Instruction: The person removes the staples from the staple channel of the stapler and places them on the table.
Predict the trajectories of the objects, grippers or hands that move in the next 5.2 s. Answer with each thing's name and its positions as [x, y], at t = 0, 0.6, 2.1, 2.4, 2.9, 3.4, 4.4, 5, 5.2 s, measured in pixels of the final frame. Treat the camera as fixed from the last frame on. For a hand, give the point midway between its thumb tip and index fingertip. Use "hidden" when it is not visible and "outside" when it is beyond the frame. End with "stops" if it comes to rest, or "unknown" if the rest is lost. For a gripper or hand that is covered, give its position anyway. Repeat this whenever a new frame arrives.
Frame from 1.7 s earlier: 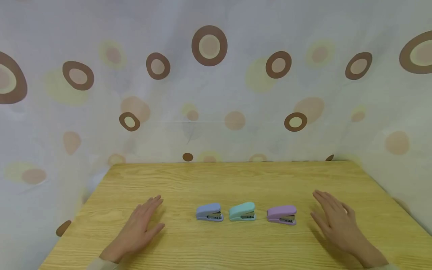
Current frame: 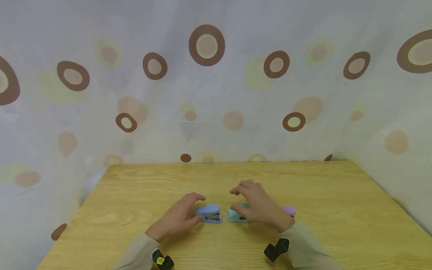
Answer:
blue stapler: [209, 214] [209, 214] [212, 215] [211, 215] [211, 216] [207, 215] [203, 216] [197, 217] [197, 217]
left hand: [210, 204] [215, 205] [221, 207] [221, 208] [220, 209] [211, 203] [202, 204] [188, 208] [186, 209]
right hand: [235, 198] [222, 208] [226, 215] stops

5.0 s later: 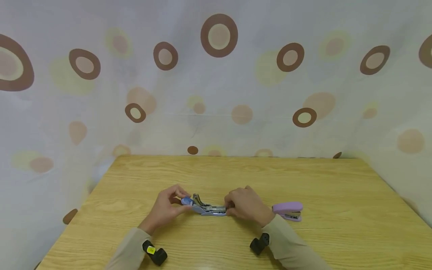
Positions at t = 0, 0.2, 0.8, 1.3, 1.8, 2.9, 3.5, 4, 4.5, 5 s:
silver staple strip: [219, 208] [219, 208] [219, 208] [219, 208] hidden [215, 208] [219, 209] [221, 211] [224, 231] hidden
right hand: [232, 209] [232, 209] [230, 209] [230, 204] [225, 208] [224, 207] [224, 204] [225, 209] [228, 230] [229, 253]

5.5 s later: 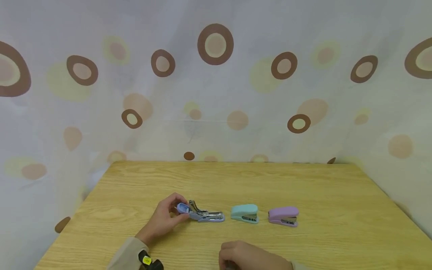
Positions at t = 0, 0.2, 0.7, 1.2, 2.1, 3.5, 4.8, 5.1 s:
left hand: [195, 205] [195, 205] [196, 207] [198, 204] [216, 194] [253, 204] stops
right hand: [226, 268] [226, 267] [230, 257] [246, 231] [264, 203] [260, 208] [260, 216] [261, 215]

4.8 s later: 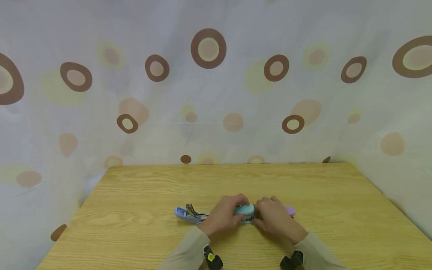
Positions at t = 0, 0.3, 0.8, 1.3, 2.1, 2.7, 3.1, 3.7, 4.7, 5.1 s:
mint green stapler: [245, 214] [245, 212] [241, 214] [240, 216] [236, 217] stops
left hand: [251, 209] [248, 207] [247, 204] [239, 207] [228, 211] [228, 208] [231, 206] stops
right hand: [258, 216] [259, 216] [258, 215] [258, 215] [257, 216] [253, 209] [248, 212] [247, 213] [250, 211] [252, 210]

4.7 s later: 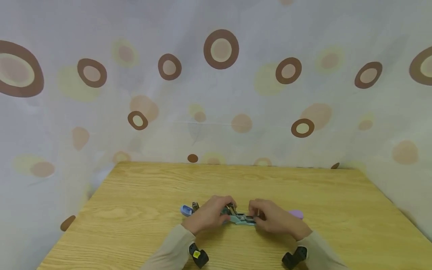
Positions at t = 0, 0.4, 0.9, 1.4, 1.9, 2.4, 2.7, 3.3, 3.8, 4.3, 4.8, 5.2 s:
mint green stapler: [238, 218] [241, 220] [239, 219] [246, 219] [246, 219] [248, 219] [249, 220] [239, 211] stops
silver staple strip: [251, 218] [253, 217] [251, 221] [247, 246] outside hidden hidden hidden hidden hidden hidden hidden
left hand: [239, 209] [239, 210] [239, 210] [240, 210] [240, 210] [240, 211] [241, 209] [249, 204] [258, 203] [271, 209] [287, 213] [298, 216]
right hand: [257, 213] [258, 213] [255, 220] [251, 243] [245, 266] [243, 266] [244, 252] [265, 218] [283, 208] [295, 209] [298, 217] [295, 220]

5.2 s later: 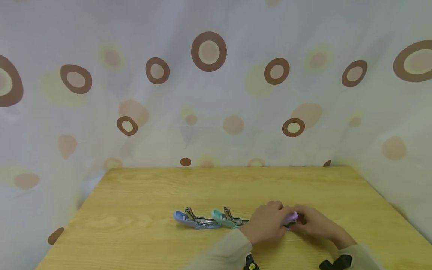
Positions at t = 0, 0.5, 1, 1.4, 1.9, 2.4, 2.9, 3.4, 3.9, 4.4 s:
purple stapler: [290, 219] [292, 223] [290, 220] [285, 220] [276, 222] [276, 222] [278, 223] stops
left hand: [291, 215] [296, 218] [294, 213] [288, 210] [270, 209] [261, 212] [276, 213] [280, 219] stops

